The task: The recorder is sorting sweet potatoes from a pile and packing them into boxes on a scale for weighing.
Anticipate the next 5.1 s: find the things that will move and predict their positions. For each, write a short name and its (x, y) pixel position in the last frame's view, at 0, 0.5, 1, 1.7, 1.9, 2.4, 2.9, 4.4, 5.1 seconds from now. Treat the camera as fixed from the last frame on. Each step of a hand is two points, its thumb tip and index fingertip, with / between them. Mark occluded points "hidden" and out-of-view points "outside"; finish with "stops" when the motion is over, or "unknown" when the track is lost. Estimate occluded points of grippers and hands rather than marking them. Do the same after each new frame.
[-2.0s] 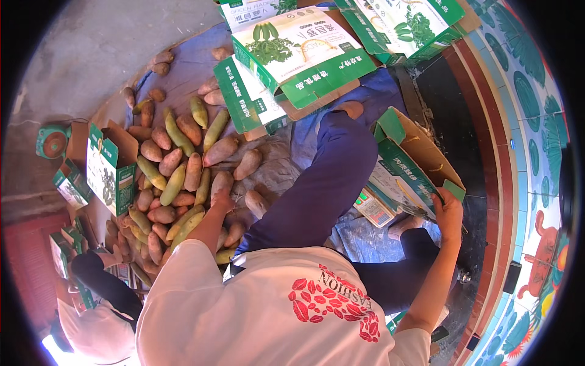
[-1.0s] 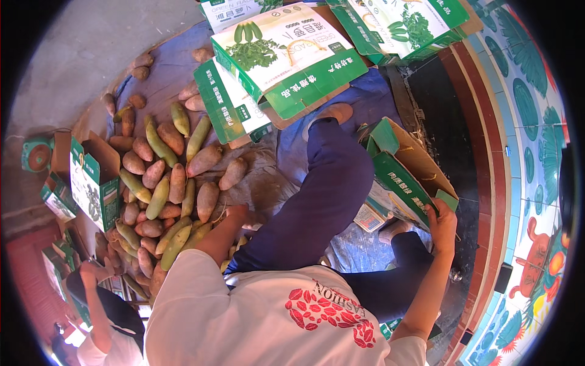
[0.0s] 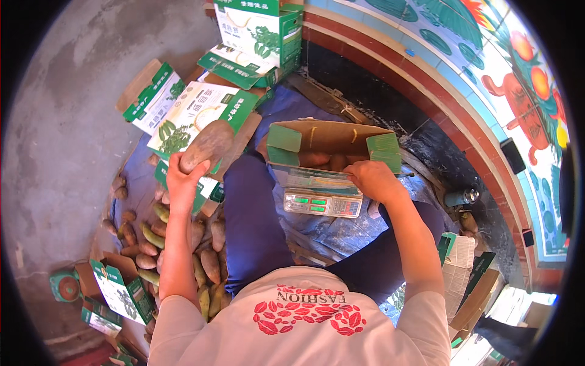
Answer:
large brown sweet potato: (207, 146) (313, 147) (319, 156) hidden hidden hidden hidden hidden hidden
reddish-brown sweet potato: (218, 234) (218, 234) (218, 234) (222, 232) (224, 226) (222, 226) (229, 235) (209, 150) hidden
left hand: (205, 161)/(190, 155) (309, 160)/(295, 136) (239, 150)/(228, 135) (225, 232)/(218, 225) (229, 233)/(221, 221) (231, 236)/(226, 222) (234, 247)/(232, 232) (200, 158)/(178, 144) (259, 137)/(250, 114)
right hand: (350, 178)/(348, 174) (348, 176)/(347, 175) (349, 173)/(350, 173) (355, 175)/(355, 173) stops

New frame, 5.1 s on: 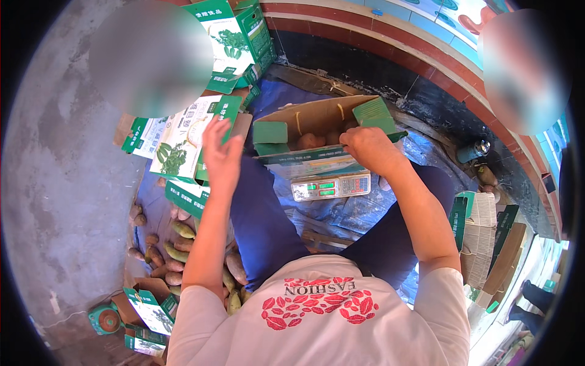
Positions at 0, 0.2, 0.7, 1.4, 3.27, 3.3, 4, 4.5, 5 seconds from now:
long green radish: hidden hidden hidden hidden (241, 319) (241, 319) (236, 309) (230, 285) (198, 225)
left hand: (240, 138)/(226, 119) (199, 175)/(189, 164) (226, 260)/(222, 256) (243, 270)/(236, 269) (261, 296)/(255, 293) (263, 296)/(256, 293) (254, 313)/(253, 308) (232, 280)/(223, 273) (199, 227)/(187, 221)
right hand: (349, 147)/(349, 145) (348, 146)/(350, 143) (337, 144)/(342, 137) (335, 140)/(343, 132) (358, 109)/(361, 109) (357, 109)/(361, 110) (351, 113)/(355, 113) (348, 119)/(352, 117) (342, 133)/(345, 130)

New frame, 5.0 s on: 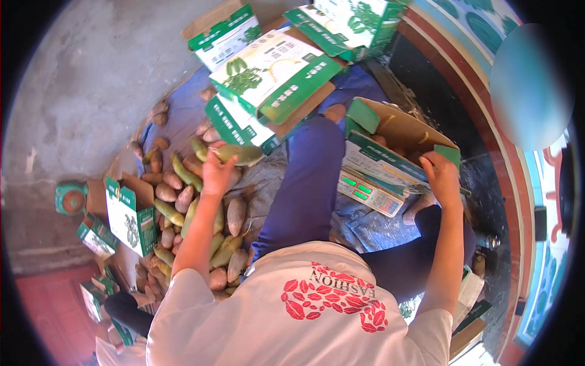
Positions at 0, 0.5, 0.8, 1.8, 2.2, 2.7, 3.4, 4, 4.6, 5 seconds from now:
long green radish: (237, 155) (318, 85) (378, 108) hidden hidden hidden hidden hidden hidden hidden
left hand: (236, 157)/(227, 144) (298, 90)/(286, 64) (365, 106)/(362, 79) (310, 101)/(314, 94) (238, 148)/(238, 146) (234, 198)/(231, 195) (235, 215)/(233, 214) unknown
right hand: (425, 159)/(427, 159) (417, 167)/(420, 171) (421, 168)/(424, 173) (415, 171)/(419, 168) stops

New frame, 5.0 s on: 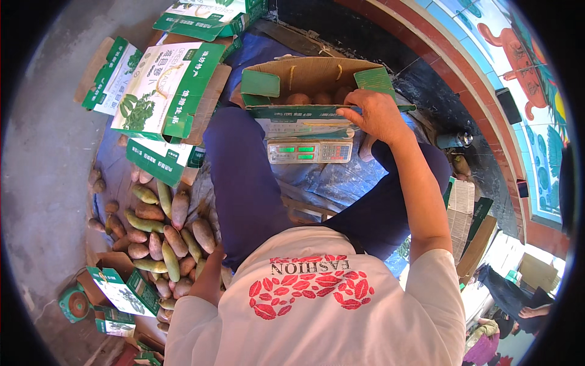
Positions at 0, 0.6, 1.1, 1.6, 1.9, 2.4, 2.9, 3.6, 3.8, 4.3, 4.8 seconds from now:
plump brown sweet potato: (204, 234) (204, 234) (205, 234) (204, 231) (205, 231) (206, 230) (212, 230) (207, 205) (208, 200) (191, 197) (151, 120)
left hand: (227, 245)/(224, 239) (232, 249)/(228, 241) (211, 243)/(194, 230) (216, 240)/(198, 228) (212, 235)/(199, 220) (211, 232)/(203, 220) (221, 234)/(214, 223) (214, 213)/(195, 199) (218, 206)/(199, 195) (206, 196)/(189, 185) (153, 142)/(120, 128)
right hand: (342, 112)/(350, 105) (342, 111)/(352, 104) (345, 109)/(355, 104) (351, 105)/(357, 99) (350, 101)/(358, 96) (348, 98)/(358, 93) (348, 97)/(358, 92) (344, 98)/(352, 93) (342, 102)/(349, 97) (348, 124)/(352, 116) (340, 136)/(344, 126)

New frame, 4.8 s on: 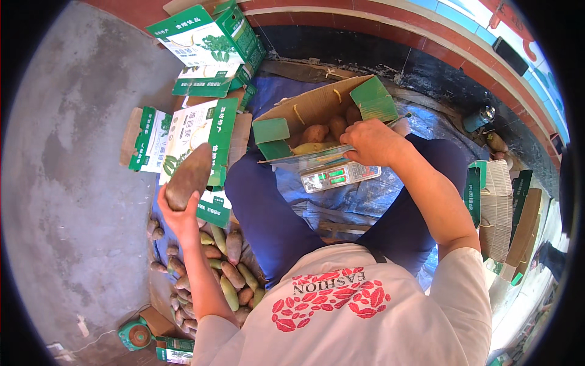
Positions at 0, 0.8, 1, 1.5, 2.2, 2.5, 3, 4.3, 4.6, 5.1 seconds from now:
plump brown sweet potato: (188, 177) (337, 125) stops
left hand: (193, 193)/(165, 185) (293, 130)/(285, 109) (264, 137)/(257, 120) (215, 168)/(197, 152) (227, 291)/outside (237, 291)/outside (249, 272)/(240, 329) (290, 288)/outside (290, 308)/outside (242, 271)/(190, 346)
right hand: (349, 156)/(352, 146) (346, 148)/(349, 146) stops

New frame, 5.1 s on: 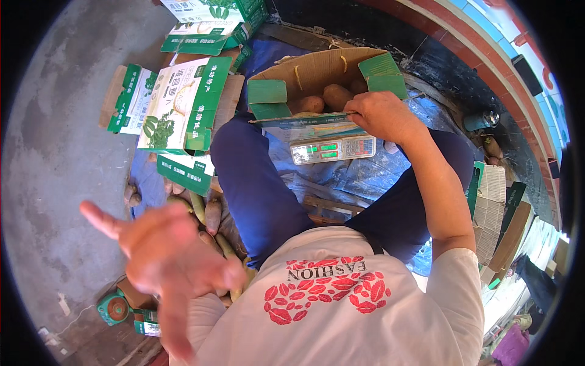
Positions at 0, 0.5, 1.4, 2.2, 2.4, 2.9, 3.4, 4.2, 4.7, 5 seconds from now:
green radish with thin root: hidden hidden hidden (239, 278) (239, 278) (239, 278) (239, 278) (242, 274) (232, 263) (211, 244)
left hand: (232, 260)/outside (212, 181)/(194, 165) (257, 236)/(252, 227) (274, 259)/(268, 252) (273, 259)/(263, 246) (260, 259)/(250, 250) (273, 256)/(265, 245) (276, 245)/(276, 242) (240, 227)/(243, 225) (218, 217)/(220, 212)
right hand: (354, 118)/(353, 114) (358, 117)/(356, 113) (357, 117)/(358, 113) (366, 115)/(363, 108) (369, 110)/(365, 103) (373, 106)/(370, 101) (374, 107)/(374, 100) (379, 104)/(384, 100) (377, 105)/(376, 97) (375, 105)/(375, 100)

